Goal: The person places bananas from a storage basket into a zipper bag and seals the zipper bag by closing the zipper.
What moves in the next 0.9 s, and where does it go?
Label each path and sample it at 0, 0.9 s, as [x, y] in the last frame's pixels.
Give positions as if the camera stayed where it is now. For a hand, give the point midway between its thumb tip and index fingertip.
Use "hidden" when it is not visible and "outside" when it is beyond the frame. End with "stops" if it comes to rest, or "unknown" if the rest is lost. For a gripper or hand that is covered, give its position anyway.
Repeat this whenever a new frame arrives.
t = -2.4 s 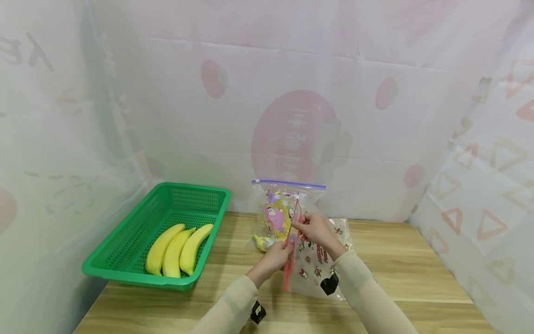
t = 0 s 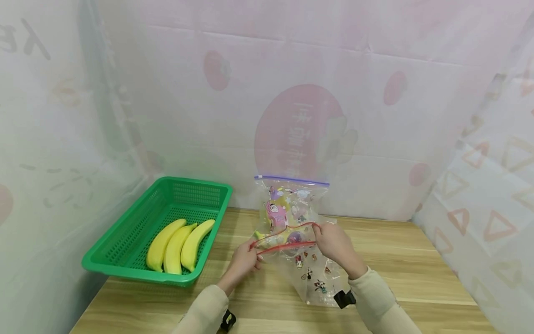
left hand: [250, 244] [254, 230]
right hand: [310, 232] [299, 237]

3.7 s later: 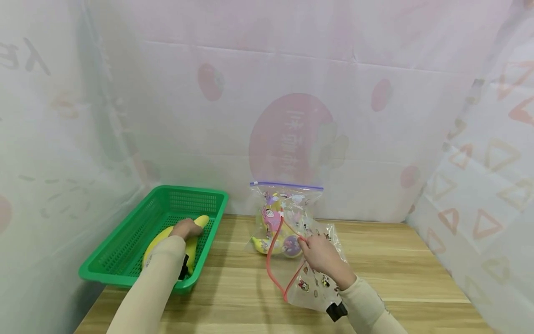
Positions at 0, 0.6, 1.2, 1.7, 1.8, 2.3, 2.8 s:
yellow banana: hidden [189, 230] [187, 216] [186, 204] [186, 202] [199, 199] [224, 214]

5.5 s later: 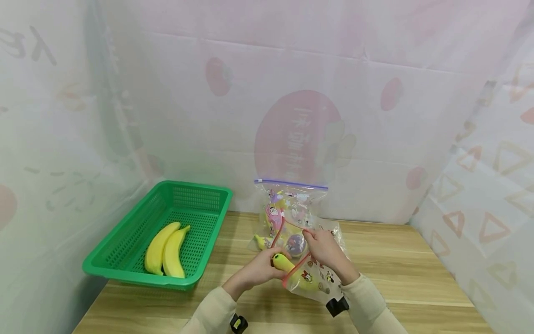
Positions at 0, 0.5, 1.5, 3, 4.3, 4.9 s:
yellow banana: [295, 273] [299, 277] [317, 283] [323, 279] stops
left hand: [283, 267] [284, 269] [292, 271] [260, 237] unknown

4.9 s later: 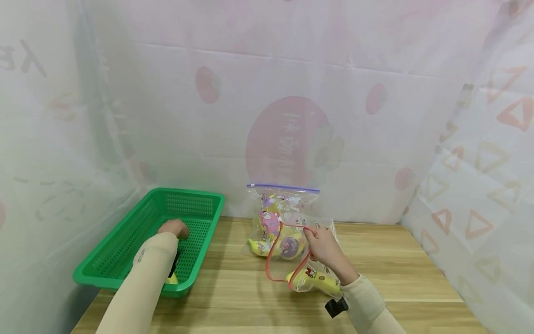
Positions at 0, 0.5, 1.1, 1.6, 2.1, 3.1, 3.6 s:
yellow banana: [172, 277] [178, 256] [179, 255] [180, 248] [179, 232] [190, 199] [211, 210]
left hand: [175, 232] [173, 247] [181, 241] [182, 232] [177, 210] [175, 184] [200, 198]

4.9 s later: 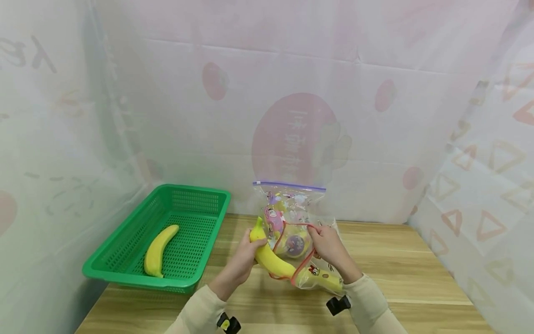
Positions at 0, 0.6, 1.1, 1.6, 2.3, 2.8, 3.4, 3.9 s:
yellow banana: [323, 278] [323, 276] [326, 276] [326, 273] [325, 269] [325, 268] stops
yellow banana: [269, 257] [281, 260] [291, 266] [299, 271] [311, 279] [315, 279] [320, 278] [320, 278]
left hand: [257, 235] [267, 243] [274, 253] [280, 261] [289, 265] [290, 263] [288, 266] [275, 246]

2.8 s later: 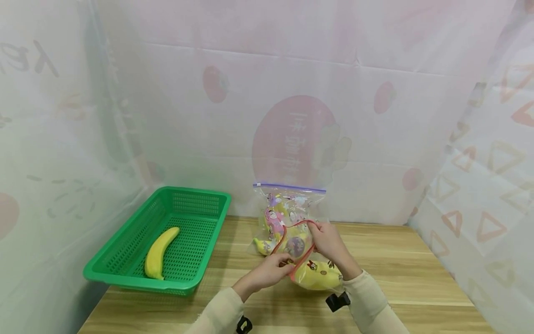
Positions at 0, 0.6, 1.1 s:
left hand: [290, 264] [288, 268] [276, 248]

